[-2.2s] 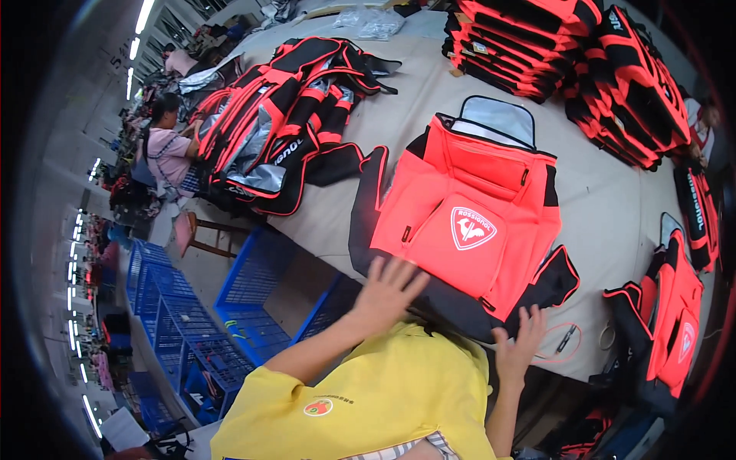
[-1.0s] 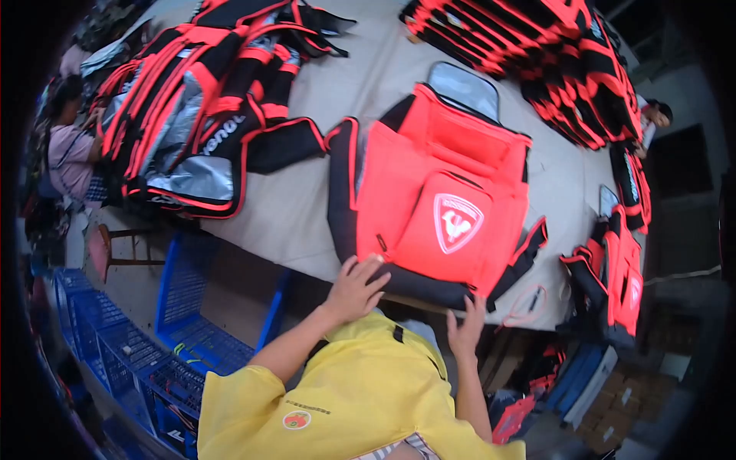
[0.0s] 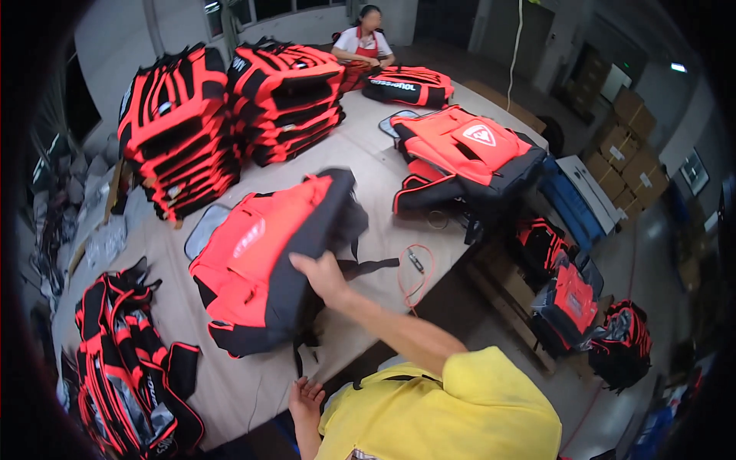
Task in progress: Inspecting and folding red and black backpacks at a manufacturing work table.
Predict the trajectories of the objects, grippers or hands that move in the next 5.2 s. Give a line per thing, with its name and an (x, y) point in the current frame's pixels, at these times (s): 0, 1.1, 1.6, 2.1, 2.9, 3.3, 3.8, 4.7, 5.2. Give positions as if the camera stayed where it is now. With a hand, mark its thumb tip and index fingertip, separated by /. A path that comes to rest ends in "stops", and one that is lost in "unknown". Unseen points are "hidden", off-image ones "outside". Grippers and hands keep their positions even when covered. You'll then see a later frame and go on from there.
red and black backpack: (274, 262) (469, 167) (453, 151) stops
red and black backpack: hidden hidden hidden hidden hidden (75, 355) (243, 304) (243, 311) (264, 313)
left hand: (290, 385)/(301, 381) (335, 361)/(337, 363) (299, 389)/(305, 388) outside (73, 360)/(83, 362) (142, 109)/(123, 117) (186, 320)/(168, 330) (263, 384)/(223, 362) (290, 391)/(281, 369)
right hand: (294, 260)/(292, 256) (505, 191)/(502, 196) (404, 169)/(396, 170) (333, 236)/(330, 233) (339, 318)/(337, 309) (334, 324)/(331, 317) (359, 337)/(358, 334) (335, 274)/(337, 249) (346, 350)/(330, 320)

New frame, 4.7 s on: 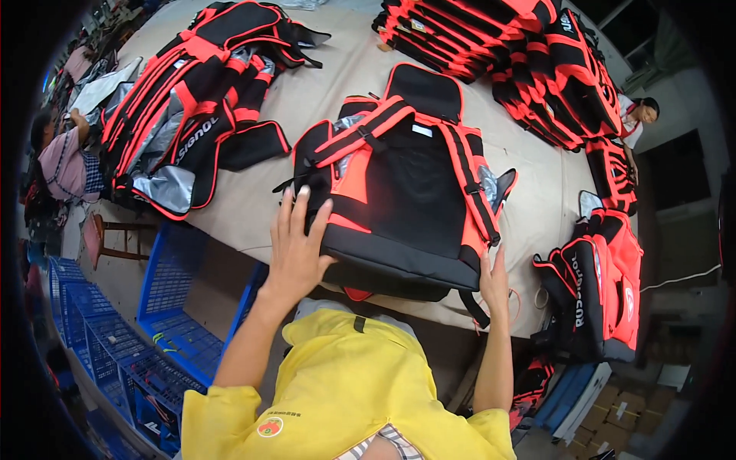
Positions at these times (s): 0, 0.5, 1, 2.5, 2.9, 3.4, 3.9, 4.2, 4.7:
red and black backpack: (408, 195) (395, 201) (386, 197) (380, 180) (379, 167) (384, 177) (391, 178) (387, 168) (388, 177)
left hand: (330, 257)/(330, 206) (325, 270)/(344, 250) (327, 281)/(331, 254) (324, 199)/(311, 206) (298, 204)/(285, 175) (273, 242)/(255, 225) (259, 219)/(243, 200) (345, 163)/(345, 164) (355, 166)/(366, 176)
right hand: (481, 255)/(499, 239) (403, 298)/(425, 268) (407, 312)/(425, 282) (324, 257)/(325, 254) (326, 222)/(338, 208) (347, 233)/(362, 225) (343, 232)/(350, 216) (382, 185)/(392, 175) (379, 167)/(390, 171)

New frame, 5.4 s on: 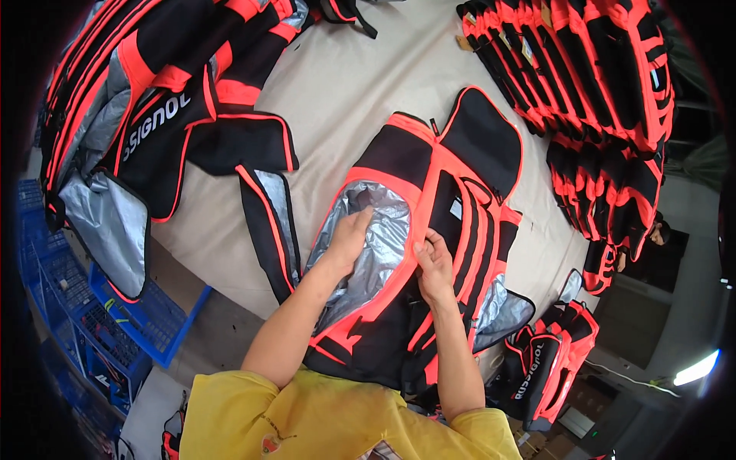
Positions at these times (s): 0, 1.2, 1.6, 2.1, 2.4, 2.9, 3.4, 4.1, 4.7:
red and black backpack: (423, 264) (428, 255) (422, 265) (403, 255) (404, 255) (418, 248) (422, 241) (403, 265) (424, 268)
left hand: (368, 208)/(381, 223) (411, 291)/(395, 276) (373, 234)/(379, 214) (343, 217)/(351, 209) (341, 219)/(351, 210) (347, 224)/(362, 213) (344, 222)/(357, 214) (331, 215)/(343, 204) (348, 213)/(359, 203)
right hand: (416, 242)/(420, 229) (419, 248)/(417, 237) (405, 242)/(406, 229) (406, 244)/(410, 227) (537, 190)/(534, 185) (475, 174)/(474, 177) (513, 165)/(516, 170) (467, 247)/(467, 253) (540, 217)/(537, 212)

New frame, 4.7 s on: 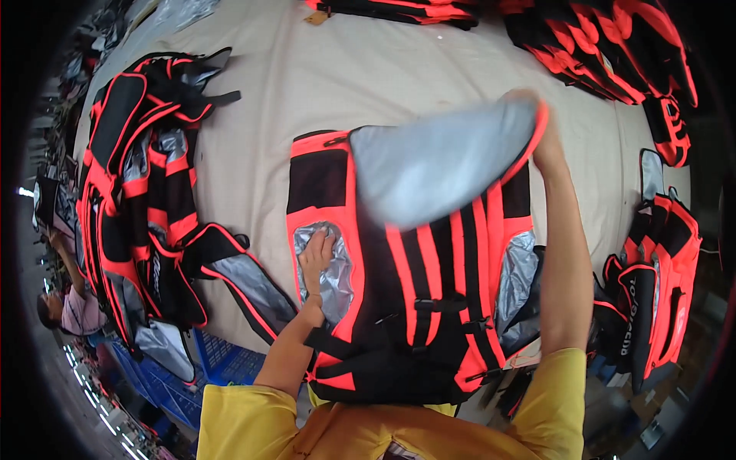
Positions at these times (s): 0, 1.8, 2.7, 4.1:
red and black backpack: (408, 270) (378, 301) (393, 313) (376, 320)
left hand: (328, 248)/(329, 235) (340, 298)/(326, 271) (361, 338)/(375, 332) (214, 250)/(236, 243)
right hand: (522, 124)/(516, 119) (416, 328)/(464, 284) unknown

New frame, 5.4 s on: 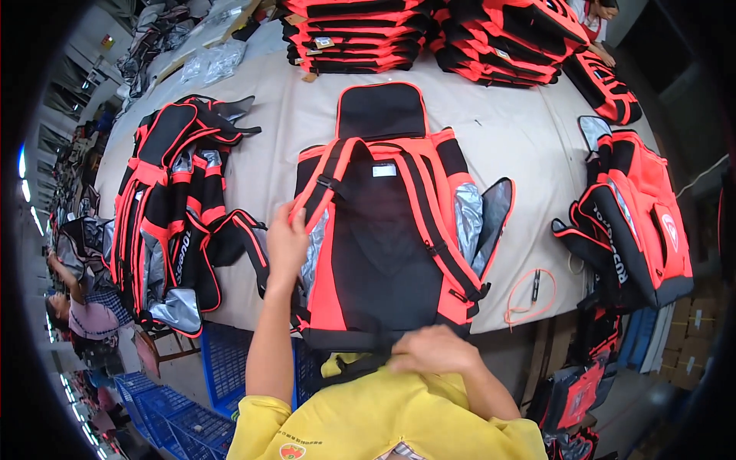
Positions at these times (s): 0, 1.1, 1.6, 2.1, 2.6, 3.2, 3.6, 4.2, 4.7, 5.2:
red and black backpack: (385, 236) (392, 227) (391, 222) (397, 234) stops
thread snips with orange cord: (535, 287) (535, 287) (535, 287) (535, 287) (545, 282) (417, 160) (412, 165) (409, 161) (529, 197) (542, 262)
left hand: (305, 209)/(303, 202) (328, 240)/(316, 232) unknown
right hand: (393, 353)/(398, 344) (469, 196)/(451, 206) (460, 204)/(467, 196) (540, 304)/(549, 308) (548, 284)/(549, 289) (418, 165)/(424, 159) (417, 170)/(422, 164) (413, 167)/(416, 162) (531, 209)/(535, 196) (552, 252)/(560, 247)

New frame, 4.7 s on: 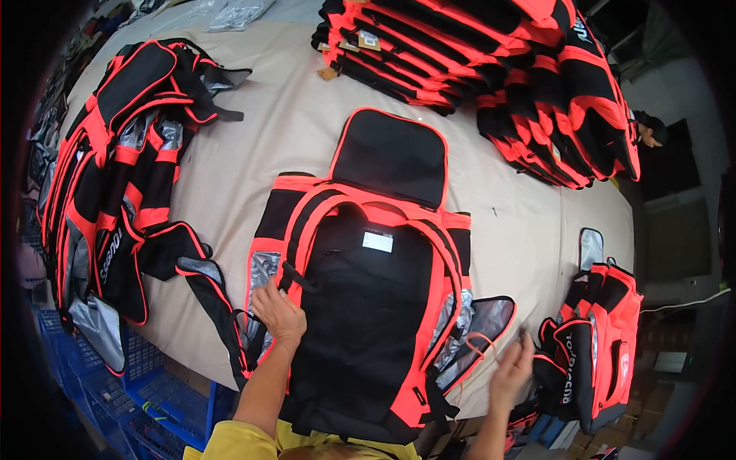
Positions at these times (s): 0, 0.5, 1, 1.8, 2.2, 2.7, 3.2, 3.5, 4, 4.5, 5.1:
red and black backpack: (362, 305) (362, 308) (351, 300) (362, 314) (360, 326) (354, 328) (359, 312) (361, 318) (358, 346) (364, 388) (379, 376)
thread snips with orange cord: (522, 338) (498, 373) stops
left hand: (284, 293)/(273, 277) (284, 292)/(272, 277) (280, 287)/(268, 275) (290, 300)/(265, 273) (315, 353)/(293, 330) (336, 394)/(321, 383) (340, 392)/(321, 380) (339, 392)/(336, 385) (364, 398)/(360, 388) (431, 338)/(421, 328) (321, 321)/(292, 284)
right hand: (516, 345)/(526, 330) (510, 365)/(518, 360) (376, 353)/(401, 332) (350, 409)/(372, 389) (345, 421)/(359, 404) (368, 425)/(385, 405) (370, 423)/(386, 403) (367, 427)/(384, 406) (360, 436)/(376, 417) (332, 443)/(333, 421) (387, 448)/(406, 438)

